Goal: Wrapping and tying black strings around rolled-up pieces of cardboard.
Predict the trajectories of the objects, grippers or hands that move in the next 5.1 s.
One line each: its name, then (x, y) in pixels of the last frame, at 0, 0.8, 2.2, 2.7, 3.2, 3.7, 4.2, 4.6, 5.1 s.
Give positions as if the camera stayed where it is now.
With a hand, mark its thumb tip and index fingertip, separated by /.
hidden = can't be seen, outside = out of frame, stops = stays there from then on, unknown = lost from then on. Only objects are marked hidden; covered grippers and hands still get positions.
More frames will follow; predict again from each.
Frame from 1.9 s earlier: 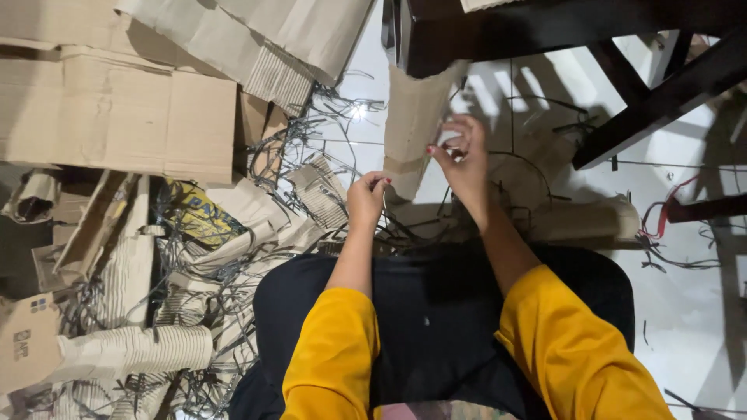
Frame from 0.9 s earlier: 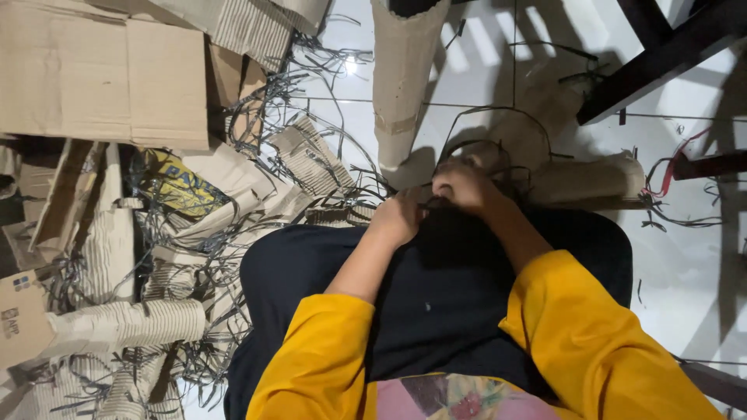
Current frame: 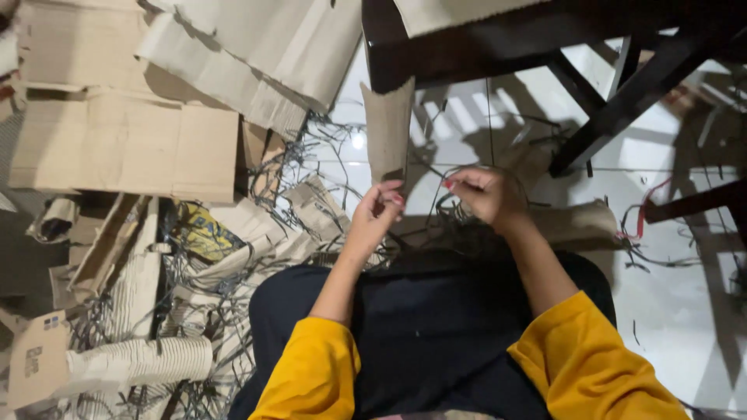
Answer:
long black plastic string: (425, 168) (435, 93) (425, 113) (422, 131) (388, 132) (377, 108) (389, 139) (379, 130) (403, 128)
left hand: (400, 201)/(399, 183) (369, 167)/(369, 160) (351, 172)/(344, 159) (355, 153)/(339, 134) (346, 143)/(337, 136) (325, 139)/(313, 134) (386, 153)/(373, 140) (371, 137)/(383, 118) (398, 126)/(396, 125)
right hand: (452, 186)/(447, 180) (498, 114)/(495, 109) (446, 117)/(445, 119) (422, 129)/(425, 128) (426, 122)/(423, 118) (427, 119)/(431, 89) (391, 145)/(381, 126) (387, 136)/(384, 133) (404, 147)/(412, 131)

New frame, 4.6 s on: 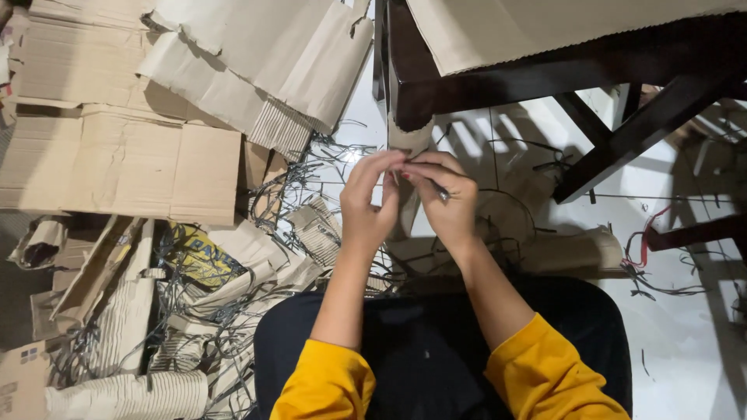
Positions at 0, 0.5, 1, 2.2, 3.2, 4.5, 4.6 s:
long black plastic string: (400, 166) (423, 163) (405, 160) (414, 156) (410, 155) (413, 145) (415, 146)
left hand: (391, 173)/(406, 156) (418, 161)/(415, 160) (416, 170)/(415, 172) (397, 152)/(402, 150) (388, 158)/(393, 156) (398, 152)/(394, 148) (399, 151)/(397, 151)
right hand: (407, 171)/(404, 168) (424, 182)/(433, 167) (389, 180)/(382, 184) (418, 156)/(417, 163) (423, 159)/(419, 153) (435, 136)/(434, 137) (436, 140)/(434, 141)

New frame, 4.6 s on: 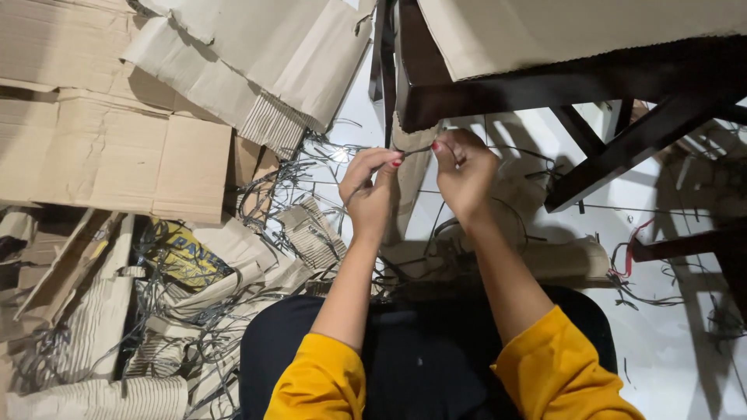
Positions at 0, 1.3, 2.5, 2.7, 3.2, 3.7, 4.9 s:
left hand: (401, 155)/(400, 155) (401, 151)/(395, 148) (395, 154)/(397, 152) (393, 154)/(395, 152) (394, 180)/(394, 127) (400, 192)/(385, 137) (377, 143)/(369, 151)
right hand: (437, 145)/(436, 146) (412, 185)/(410, 187) (414, 160)/(408, 160) (410, 163)/(403, 158) (404, 157)/(402, 154) (404, 154)/(407, 152) (416, 170)/(413, 167)

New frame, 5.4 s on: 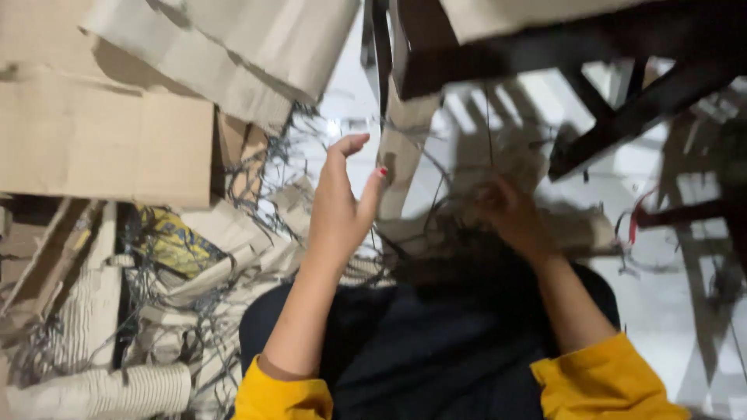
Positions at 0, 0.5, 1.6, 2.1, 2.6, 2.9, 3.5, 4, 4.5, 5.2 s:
short black plastic string: hidden hidden hidden hidden hidden (488, 212) (506, 205) (485, 128) (435, 127) (427, 170)
left hand: (381, 170)/(364, 141) (422, 298)/(422, 289) (447, 264)/(440, 245) (451, 280)/(457, 277) (462, 288)/(472, 287) (461, 287)/(474, 284) (458, 286)/(462, 275) (384, 219)/(385, 202) (349, 168)/(332, 155) (353, 209)/(359, 220)
right hand: (478, 207)/(487, 181) (448, 221)/(451, 219) (430, 247)/(427, 241) (536, 219)/(535, 213) (496, 223)/(496, 219) (491, 218)/(489, 206) (509, 205)/(506, 201) (495, 154)/(493, 153) (438, 129)/(431, 133) (431, 183)/(426, 182)

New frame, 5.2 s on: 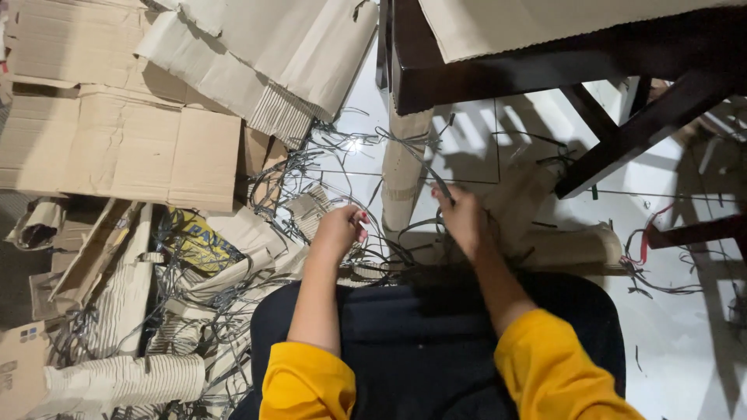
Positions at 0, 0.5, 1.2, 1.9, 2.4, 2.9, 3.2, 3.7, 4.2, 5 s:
short black plastic string: (434, 180) (404, 206) (402, 194) (394, 193) (395, 197) (401, 186) (405, 186) (405, 192) (396, 185) (391, 187)
left hand: (365, 214)/(369, 225) (405, 215)/(404, 210) (406, 204)/(406, 203) (382, 189)/(374, 186) (394, 204)/(395, 202) (373, 183)/(370, 182) (377, 186)/(376, 186) (388, 182)/(391, 191) (389, 177)/(391, 180) (395, 195)/(390, 201)
right hand: (437, 192)/(434, 191) (413, 222)/(412, 217) (416, 200)/(410, 196) (403, 204)/(402, 202) (406, 202)/(402, 195) (426, 186)/(427, 188) (426, 185)/(426, 186) (402, 205)/(404, 204) (423, 194)/(425, 194) (394, 193)/(397, 185)

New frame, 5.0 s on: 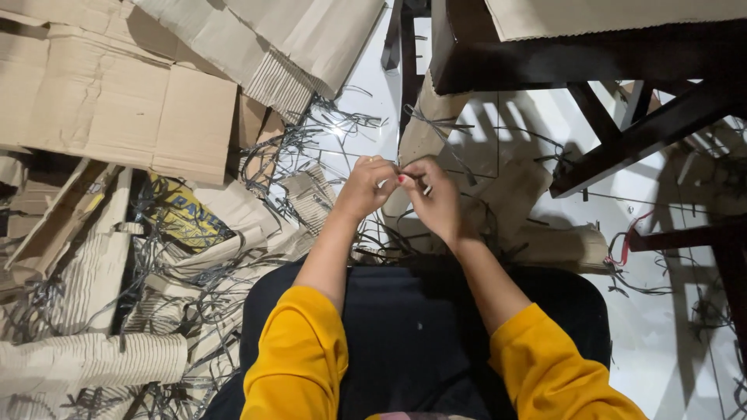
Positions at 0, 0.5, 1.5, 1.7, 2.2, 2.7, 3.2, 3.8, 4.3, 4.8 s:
left hand: (402, 180)/(397, 186) (401, 179)/(401, 179) (395, 182)/(384, 171) (397, 180)/(380, 164) (397, 183)/(377, 166) (387, 174)/(376, 164) (402, 266)/(391, 252) (431, 284)/(422, 299) (427, 292)/(425, 304) (429, 291)/(430, 298)
right hand: (404, 177)/(408, 170) (405, 178)/(400, 177) (406, 180)/(402, 179) (409, 184)/(406, 179) (404, 185)/(403, 182) (415, 192)/(411, 185) (484, 229)/(484, 224) (421, 238)/(431, 230) (401, 252)/(403, 243) (405, 247)/(395, 243)

